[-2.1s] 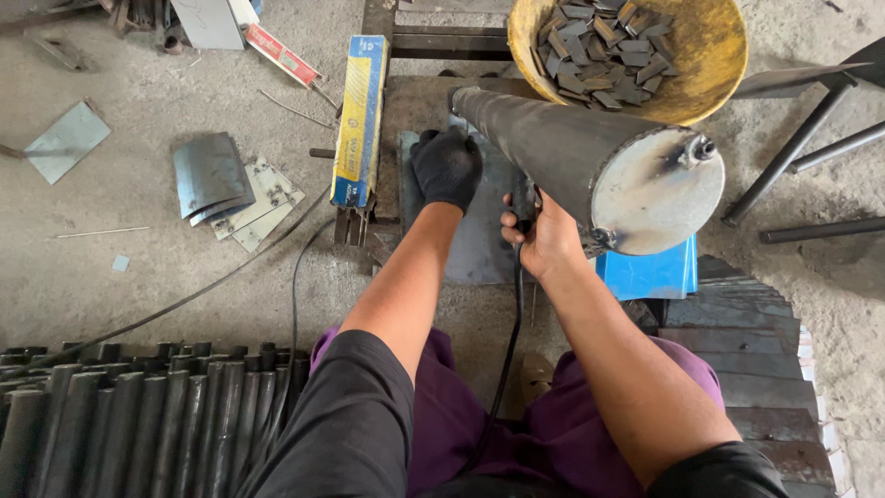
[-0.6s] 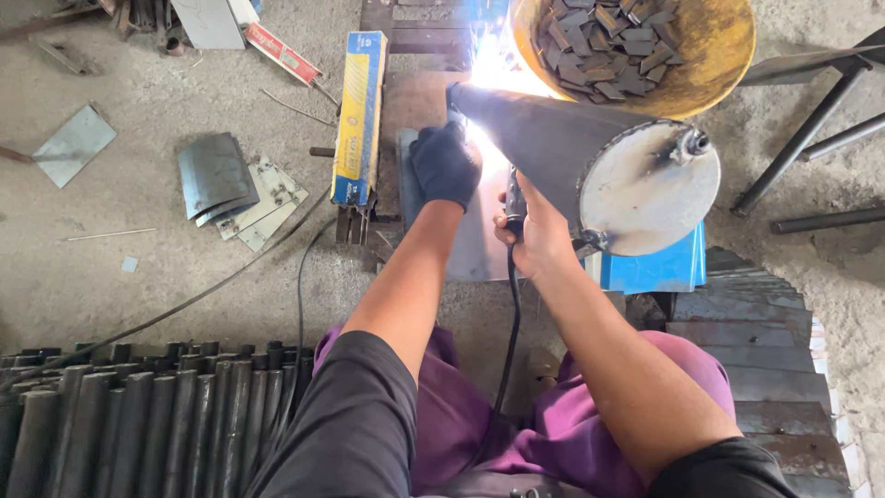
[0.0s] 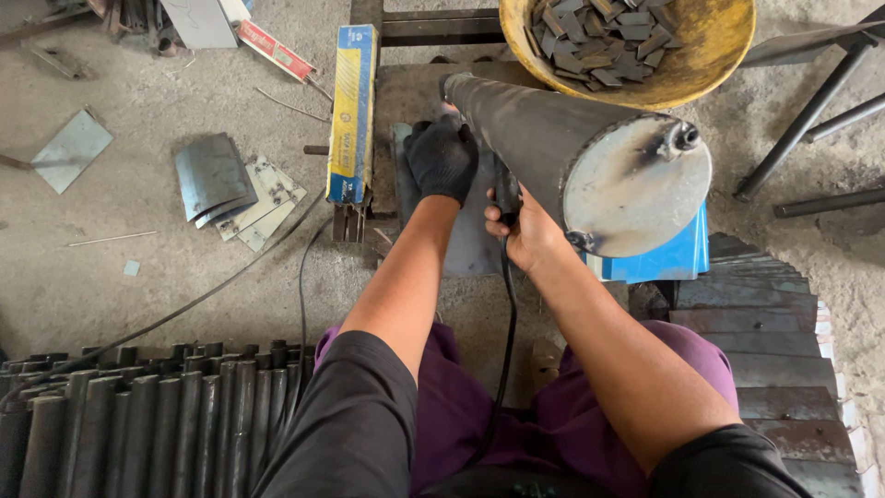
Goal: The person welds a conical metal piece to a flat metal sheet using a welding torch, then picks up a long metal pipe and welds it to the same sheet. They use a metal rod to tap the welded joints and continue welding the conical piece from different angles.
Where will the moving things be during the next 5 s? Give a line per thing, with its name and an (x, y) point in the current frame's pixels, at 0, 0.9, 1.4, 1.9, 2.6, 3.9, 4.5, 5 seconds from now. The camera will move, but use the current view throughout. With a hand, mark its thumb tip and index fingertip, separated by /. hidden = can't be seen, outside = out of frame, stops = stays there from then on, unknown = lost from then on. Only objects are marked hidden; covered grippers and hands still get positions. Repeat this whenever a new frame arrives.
capped steel pipe with welded plate: (553, 141) (553, 141) (553, 141) (553, 141) (508, 157) (497, 147) (490, 146) (490, 144)
black welding electrode holder: (506, 191) (504, 191) (521, 208) (548, 223) hidden (516, 197) (516, 192) (520, 190)
left hand: (466, 132)/(461, 132) (467, 137)/(461, 128) (464, 132)/(456, 135) (461, 135)/(446, 67) (490, 109)/(495, 73) (489, 115)/(490, 81) (481, 110)/(485, 78) (480, 112)/(484, 80)
right hand: (520, 172)/(502, 188) (516, 168)/(501, 185) (530, 175)/(519, 181) (552, 178)/(550, 180) (507, 207)/(524, 174) (485, 213)/(518, 164) stops

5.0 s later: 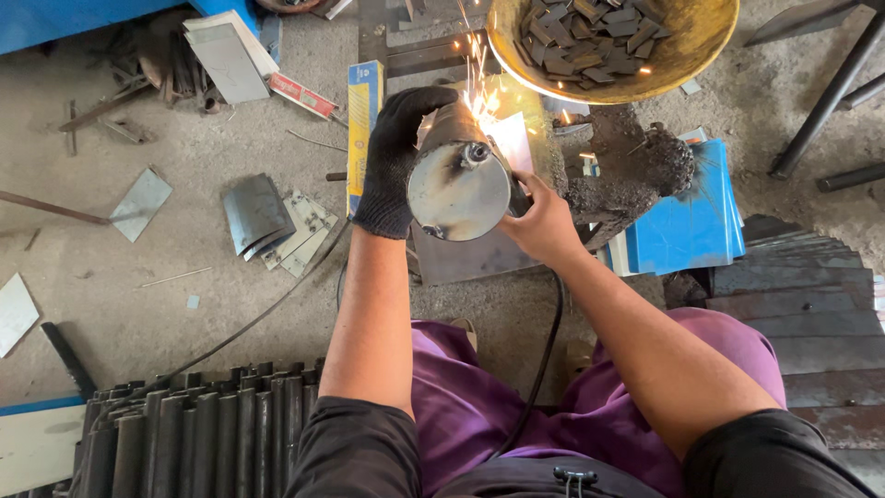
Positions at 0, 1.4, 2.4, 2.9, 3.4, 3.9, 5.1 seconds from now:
capped steel pipe with welded plate: (455, 155) (451, 156) (439, 158) (428, 157) (427, 153) (435, 157) (521, 128)
black welding electrode holder: (519, 194) (510, 197) (545, 152) (502, 167) (496, 167) (499, 169) (787, 377)
left hand: (449, 128)/(446, 99) (452, 136)/(442, 97) (449, 134)/(445, 95) (438, 135)/(435, 103) (441, 127)/(442, 98) (445, 127)/(449, 101) (555, 151)/(559, 118)
right hand: (488, 214)/(513, 172) (485, 223)/(511, 176) (575, 128)/(540, 151) (524, 144)/(503, 169) (512, 145)/(495, 170) (511, 148)/(498, 166) (840, 395)/(784, 367)

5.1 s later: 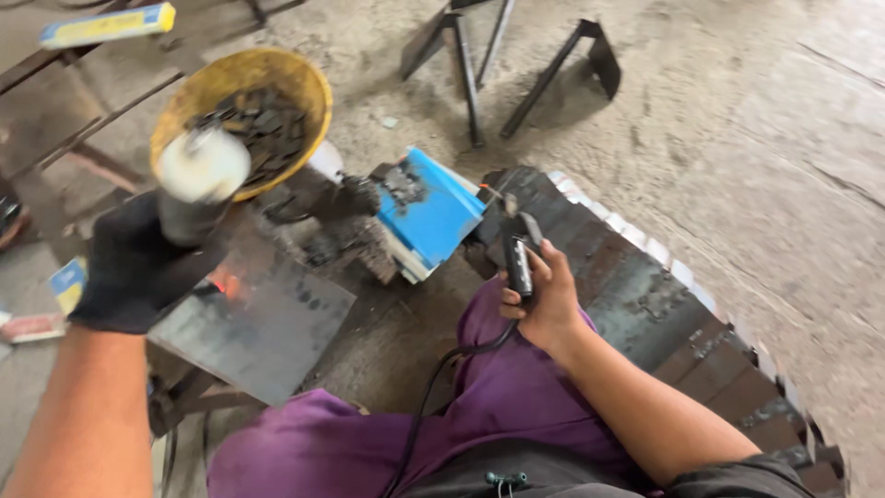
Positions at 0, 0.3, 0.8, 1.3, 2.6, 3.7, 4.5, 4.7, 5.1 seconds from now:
capped steel pipe with welded plate: (210, 228) (339, 66) (505, 56) stops
black welding electrode holder: (519, 256) (592, 277) (612, 287) (566, 270) hidden hidden hidden hidden hidden
flat grey metal sheet: (629, 297) (629, 297) (629, 297) (629, 297) (640, 267) (90, 366) (161, 318) (176, 375) (171, 317)
left hand: (225, 231)/(205, 208) (328, 16)/outside (434, 274)/(428, 252) (376, 286)/(370, 275) (377, 292)/(369, 284) (192, 344)/(194, 320) (213, 314)/(218, 296) (193, 372)/(208, 348) (201, 339)/(205, 311)
right hand: (547, 243)/(514, 251) (618, 278)/(580, 274) (633, 286)/(605, 293) (574, 263)/(574, 276) (682, 215)/(736, 215) (336, 246)/(333, 214) (378, 215)/(373, 199) stops

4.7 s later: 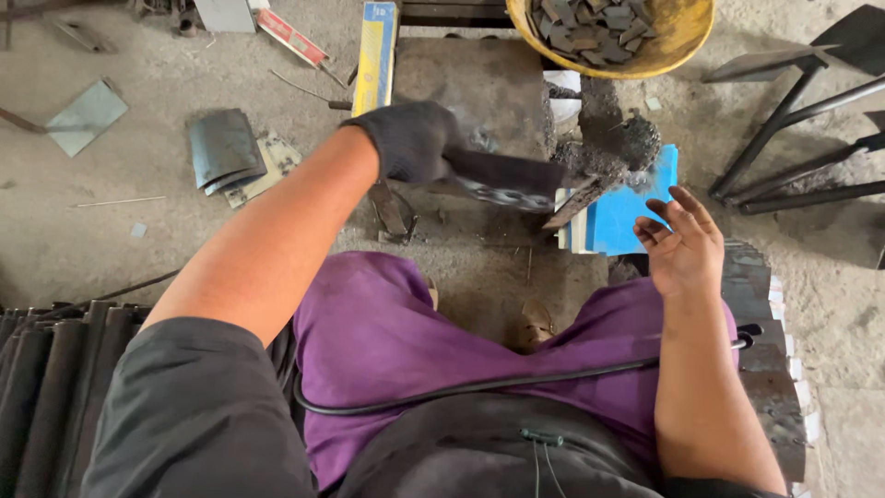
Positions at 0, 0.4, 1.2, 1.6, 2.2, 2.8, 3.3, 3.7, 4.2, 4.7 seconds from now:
black welding electrode holder: hidden hidden hidden hidden hidden hidden hidden (747, 355) (818, 155) (637, 175)
flat grey metal sheet: (491, 176) (453, 111) (432, 136) stops
long dark steel pipe: hidden hidden hidden (137, 476) (137, 453) (153, 357) (180, 191) (242, 118) (353, 137) (306, 123)
left hand: (441, 172)/(459, 164) (428, 144)/(448, 127) (270, 254)/(261, 241) (180, 442)/(159, 444) (140, 472)/(134, 467) (170, 370)/(149, 363) (222, 178)/(229, 176) (340, 147)/(326, 129) (370, 139)/(381, 124) (389, 137)/(361, 105)
right hand: (678, 205)/(675, 187) (660, 205)/(661, 190) (655, 197)/(655, 185) (568, 182)/(558, 181) (510, 201)/(506, 190) (643, 195)/(635, 183) (774, 292)/(762, 300) (739, 315)/(727, 312) outside/(809, 162) (680, 172)/(631, 169)

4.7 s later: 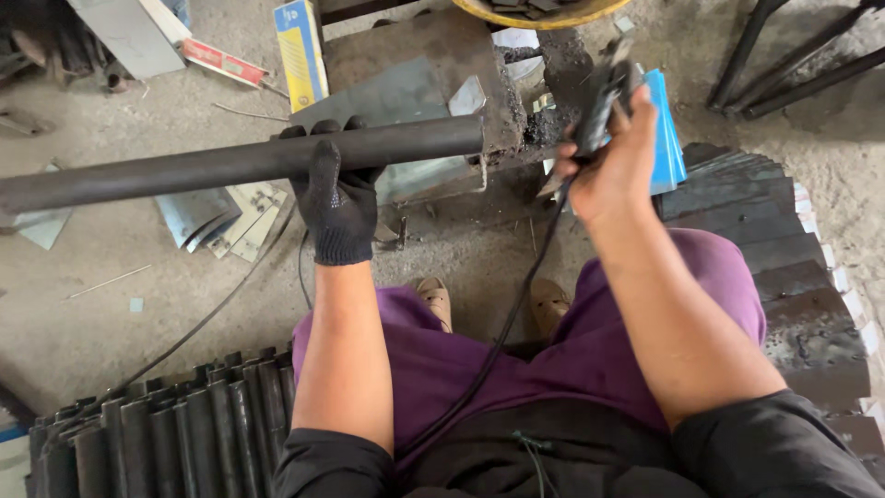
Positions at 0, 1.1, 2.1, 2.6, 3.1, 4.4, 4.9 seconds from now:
black welding electrode holder: (603, 104) (510, 118) (634, 81) (622, 83) (615, 84) (567, 100) (553, 101)
long dark steel pipe: (242, 163) (261, 175) (177, 72) outside outside outside (202, 137)
left hand: (329, 149)/(293, 125) (344, 155)/(300, 126) (259, 47)/(234, 45) outside outside outside (266, 116)/(260, 103)
right hand: (648, 87)/(596, 99) (554, 117)/(511, 137) (676, 79)/(624, 98) (657, 78)/(617, 92) (651, 83)/(609, 100) (556, 138)/(588, 99) (553, 139)/(571, 105)

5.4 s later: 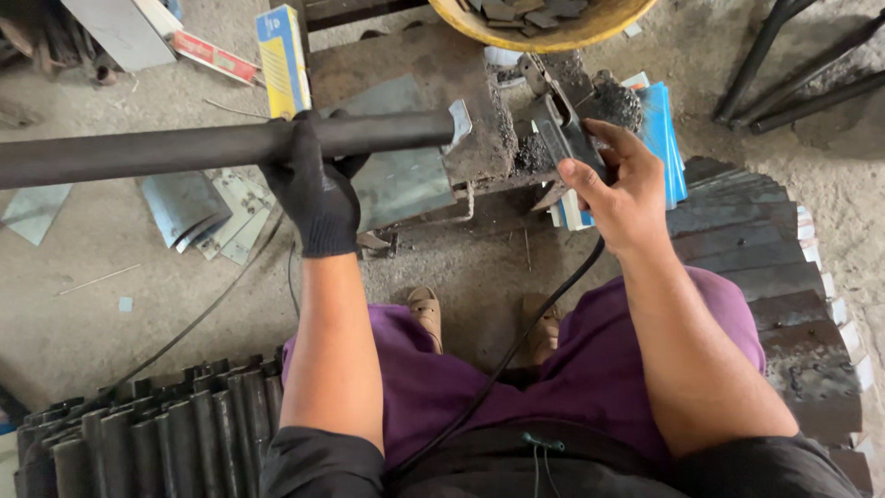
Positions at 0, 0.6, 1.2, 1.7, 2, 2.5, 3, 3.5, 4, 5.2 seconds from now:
black welding electrode holder: (560, 125) (531, 148) (531, 148) (529, 148) (528, 148) (521, 149) (519, 150) (510, 153) stops
long dark steel pipe: (221, 147) (261, 122) (269, 124) (272, 124) (272, 125) (273, 125) (276, 126) (282, 129) (281, 133) (285, 136)
left hand: (306, 128)/(279, 118) (362, 111)/(310, 106) (354, 115)/(296, 108) (359, 111)/(302, 106) (358, 113)/(297, 109) (360, 110)/(305, 106) (363, 111)/(308, 107) (355, 111)/(309, 107) stops
right hand: (561, 165)/(584, 126) (515, 205)/(558, 144) (514, 204)/(558, 145) (514, 205)/(557, 147) (514, 204)/(556, 145) (502, 214)/(548, 147) (497, 218)/(545, 149) (492, 217)/(535, 149) (480, 212)/(519, 142) (495, 213)/(534, 148)

